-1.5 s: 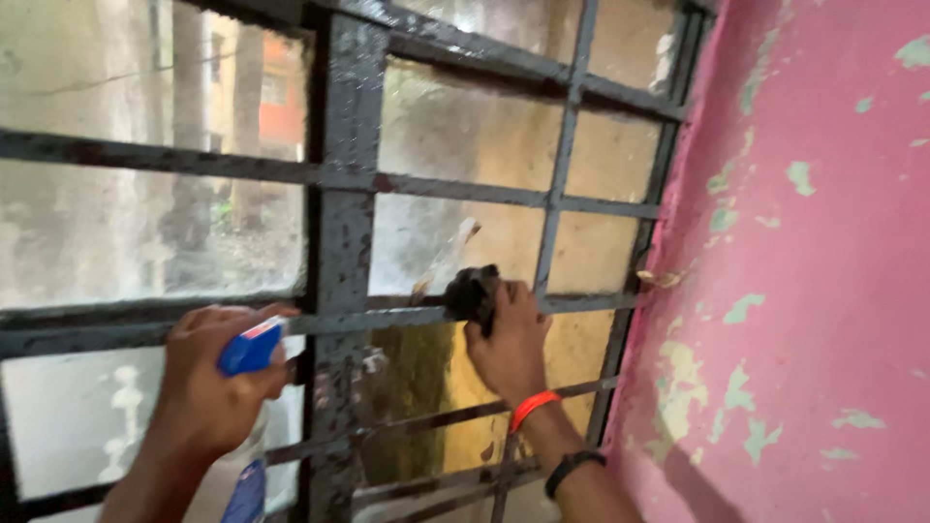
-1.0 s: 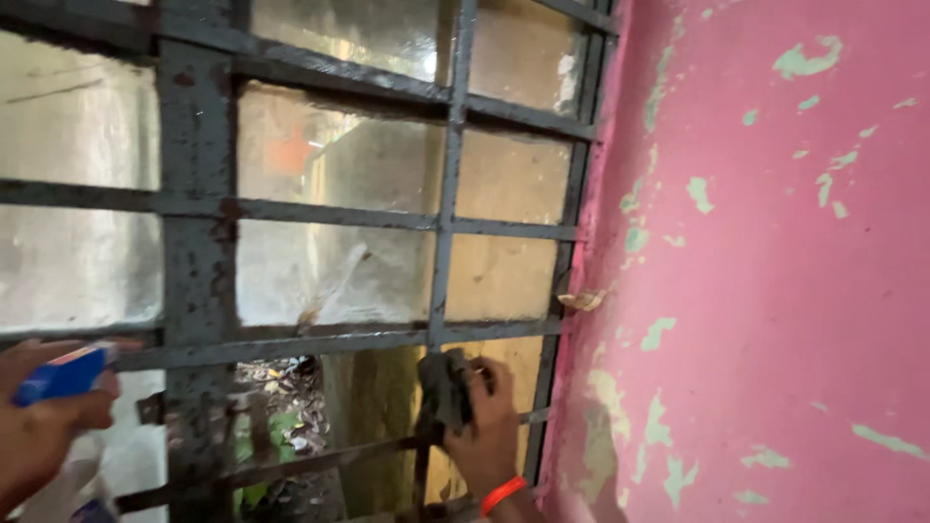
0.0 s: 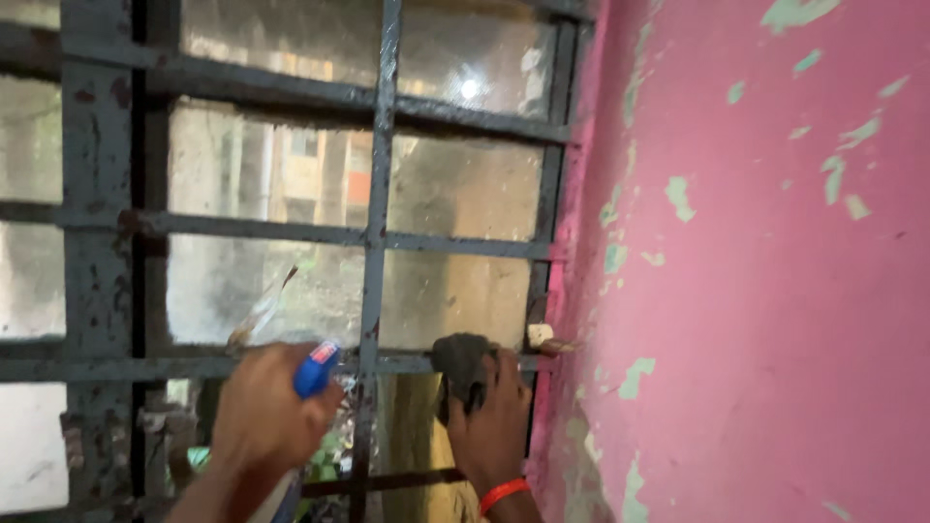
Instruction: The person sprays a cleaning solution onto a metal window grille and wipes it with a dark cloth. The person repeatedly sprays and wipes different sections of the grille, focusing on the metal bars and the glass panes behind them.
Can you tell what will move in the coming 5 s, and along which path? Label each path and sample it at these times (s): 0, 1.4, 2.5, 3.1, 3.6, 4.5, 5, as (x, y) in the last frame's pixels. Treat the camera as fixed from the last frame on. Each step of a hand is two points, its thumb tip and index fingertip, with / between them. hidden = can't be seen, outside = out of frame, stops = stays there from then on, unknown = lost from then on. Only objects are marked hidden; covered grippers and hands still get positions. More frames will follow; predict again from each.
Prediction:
clear spray bottle with blue trigger head: (294, 450) (400, 454) (234, 501) (232, 503) (223, 507) outside outside
dark cloth: (461, 368) outside (430, 352) (407, 378) (407, 379) outside outside
left hand: (332, 379)/(321, 351) (438, 385)/(426, 392) (279, 418)/(285, 387) (279, 419)/(289, 384) (276, 418)/(283, 378) outside outside
right hand: (454, 391)/(487, 355) (585, 484)/(608, 446) (431, 374)/(450, 335) (417, 398)/(418, 357) (412, 396)/(418, 357) outside outside

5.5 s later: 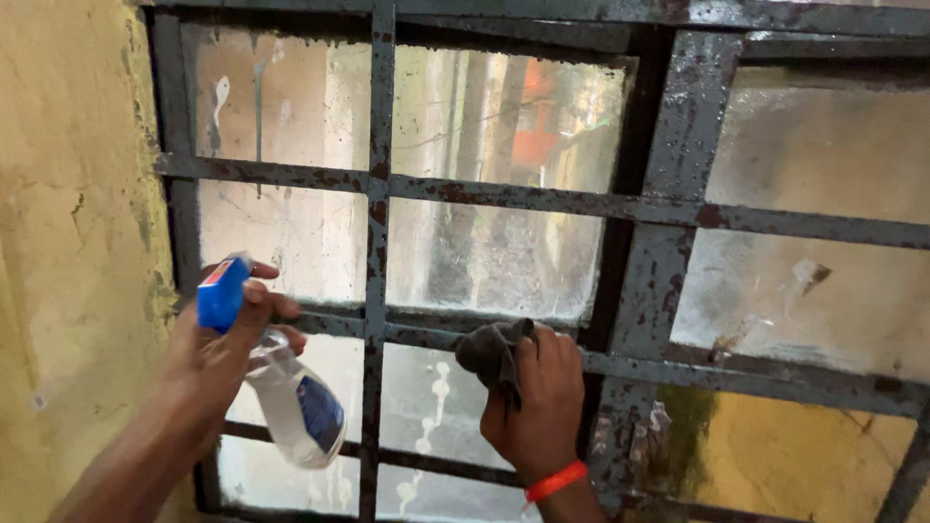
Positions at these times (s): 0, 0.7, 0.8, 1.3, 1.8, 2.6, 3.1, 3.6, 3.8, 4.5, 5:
clear spray bottle with blue trigger head: (276, 370) (246, 385) (242, 399) (260, 407) (284, 412) (277, 407) (312, 382) (346, 349) (357, 340) (285, 418) (275, 442)
dark cloth: (493, 353) (502, 356) (499, 355) (491, 360) (480, 355) (465, 353) (460, 347) (472, 342) (488, 342) (467, 351) (468, 355)
left hand: (269, 282)/(275, 282) (276, 333)/(266, 318) (278, 351)/(274, 326) (301, 364)/(312, 330) (325, 354)/(322, 327) (312, 359)/(322, 336) (322, 392)/(320, 378) (357, 351)/(367, 334) (361, 344)/(371, 329) (322, 392)/(318, 379) (317, 398)/(315, 382)
right hand: (501, 378)/(516, 344) (491, 362)/(492, 348) (489, 359)/(488, 344) (485, 367)/(477, 342) (474, 373)/(467, 345) (450, 377)/(456, 340) (449, 373)/(462, 334) (465, 372)/(480, 327) (478, 374)/(497, 329) (446, 371)/(472, 334) (439, 379)/(453, 344)

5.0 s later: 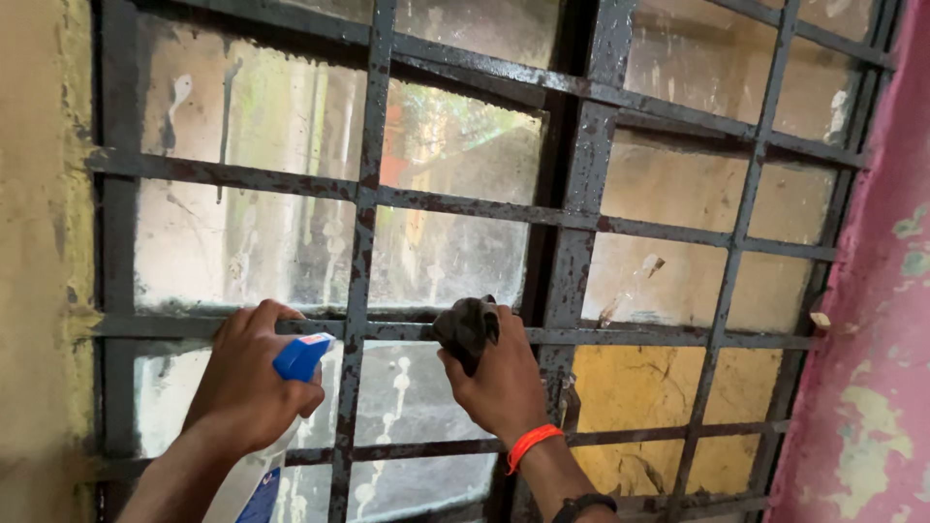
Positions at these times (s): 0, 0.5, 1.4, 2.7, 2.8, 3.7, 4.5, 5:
clear spray bottle with blue trigger head: (269, 450) (269, 464) (270, 472) outside outside outside outside outside
dark cloth: (466, 330) (455, 324) (405, 354) (431, 449) (431, 451) (429, 449) (426, 453) (415, 459)
left hand: (310, 397)/(305, 383) (305, 403)/(303, 386) (315, 406)/(305, 399) (322, 472)/(319, 437) (328, 492)/(321, 468) (305, 431)/(333, 461) (308, 424)/(324, 463) (340, 412)/(352, 458)
right hand: (443, 354)/(452, 323) (440, 345)/(453, 312) (390, 377)/(415, 325) (419, 472)/(422, 440) (420, 472)/(421, 439) (418, 470)/(426, 441) (415, 479)/(426, 445) (402, 482)/(405, 449)

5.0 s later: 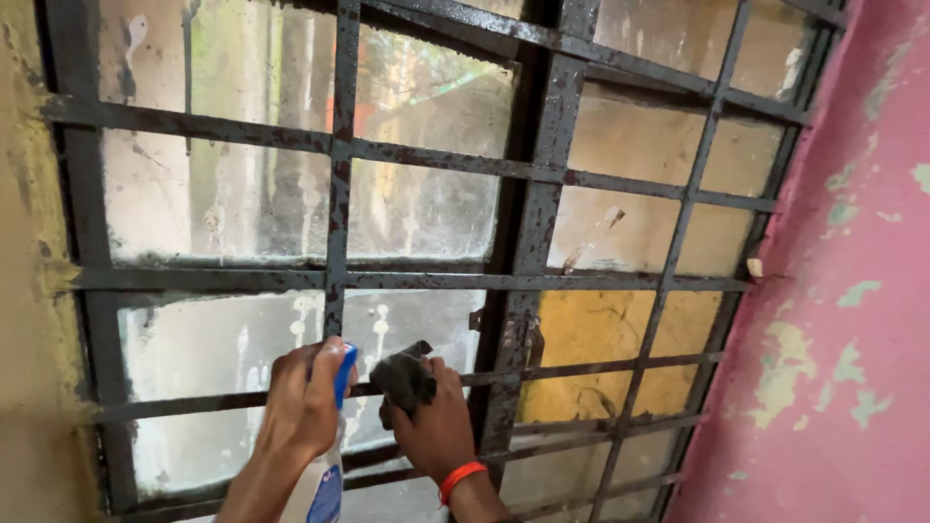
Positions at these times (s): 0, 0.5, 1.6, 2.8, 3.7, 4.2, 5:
clear spray bottle with blue trigger head: (324, 450) (204, 461) (301, 469) (298, 469) (303, 475) (301, 475) (305, 484)
dark cloth: (403, 381) (418, 384) (454, 317) (370, 345) (412, 339) (410, 363) (422, 363)
left hand: (332, 339)/(344, 381) (184, 355)/(219, 386) (313, 368)/(320, 385) (311, 366)/(317, 400) (316, 368)/(317, 399) (316, 370)/(318, 401) (327, 399)/(314, 413)
right hand: (391, 400)/(394, 373) (400, 396)/(409, 366) (431, 312)/(476, 296) (395, 360)/(386, 339) (427, 354)/(420, 329) (430, 383)/(417, 344) (424, 380)/(420, 353)

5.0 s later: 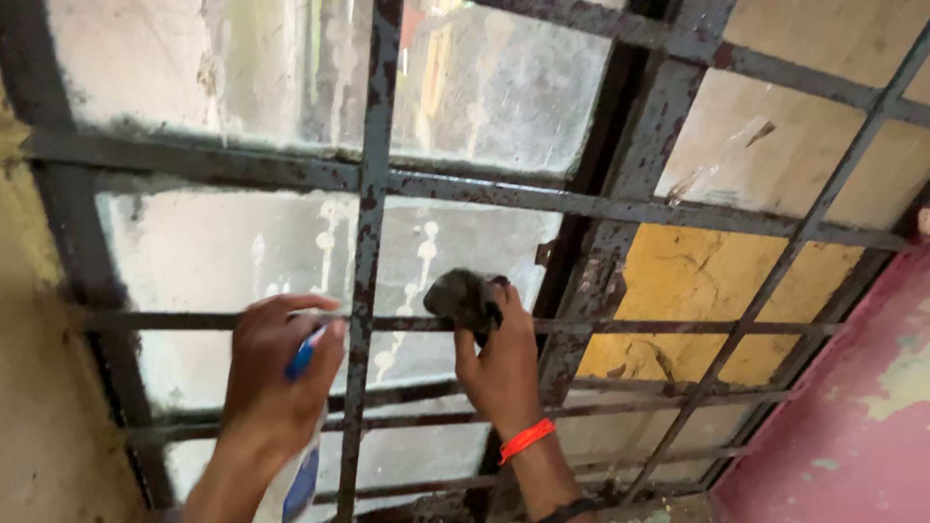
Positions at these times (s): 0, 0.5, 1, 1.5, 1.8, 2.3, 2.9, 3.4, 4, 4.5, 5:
clear spray bottle with blue trigger head: (301, 429) outside outside outside (275, 522) (269, 346) (221, 352) (214, 338) (283, 344) (274, 368) (296, 431)
dark cloth: (464, 301) (461, 299) (457, 297) (458, 296) (457, 299) (458, 295) (453, 290) (452, 295) (454, 288) (451, 292) (368, 453)
left hand: (337, 330)/(323, 343) (285, 480)/(286, 468) outside outside (330, 507)/(300, 450) (294, 290)/(295, 258) (244, 230)/(245, 250) (227, 266)/(228, 263) (314, 323)/(304, 314) (304, 337)/(298, 306) (321, 431)/(334, 382)
right hand: (463, 322)/(462, 288) (462, 321)/(465, 288) (459, 319)/(460, 286) (456, 317)/(462, 281) (458, 321)/(463, 284) (459, 320)/(471, 279) (455, 318)/(475, 277) (452, 322)/(476, 282) (454, 313)/(470, 278) (464, 327)/(479, 278) (365, 447)/(351, 424)

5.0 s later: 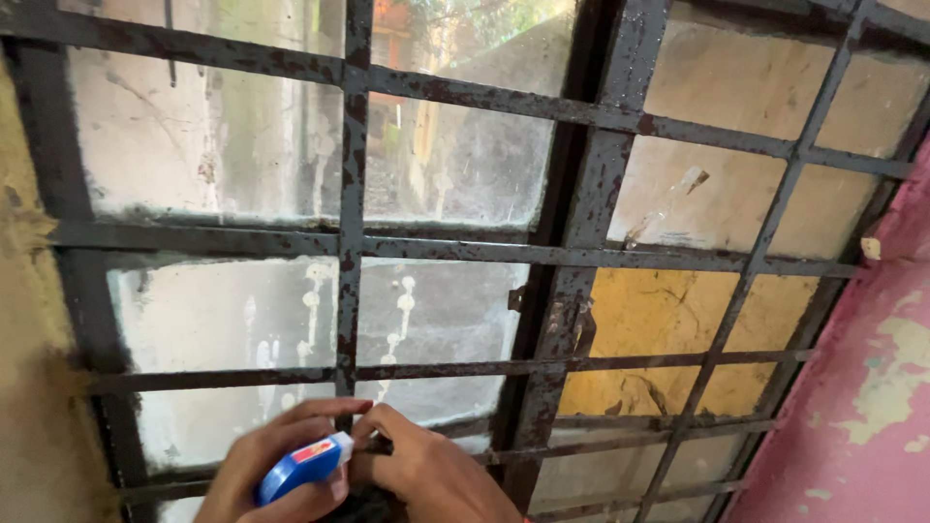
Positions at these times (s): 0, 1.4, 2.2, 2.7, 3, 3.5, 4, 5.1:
clear spray bottle with blue trigger head: (302, 482) (431, 347) (502, 289) (552, 194) (557, 167) (592, 126) (791, 120) outside
dark cloth: (371, 497) (345, 329) (174, 139) outside outside outside outside outside
left hand: (325, 481)/(336, 433) (360, 360)/(349, 310) (187, 170)/(134, 78) outside outside outside outside outside
right hand: (367, 491)/(354, 470) (411, 340)/(419, 294) (479, 278)/(480, 241) (557, 54)/(530, 132) outside/(541, 68) outside/(596, 43) outside/(820, 21) outside

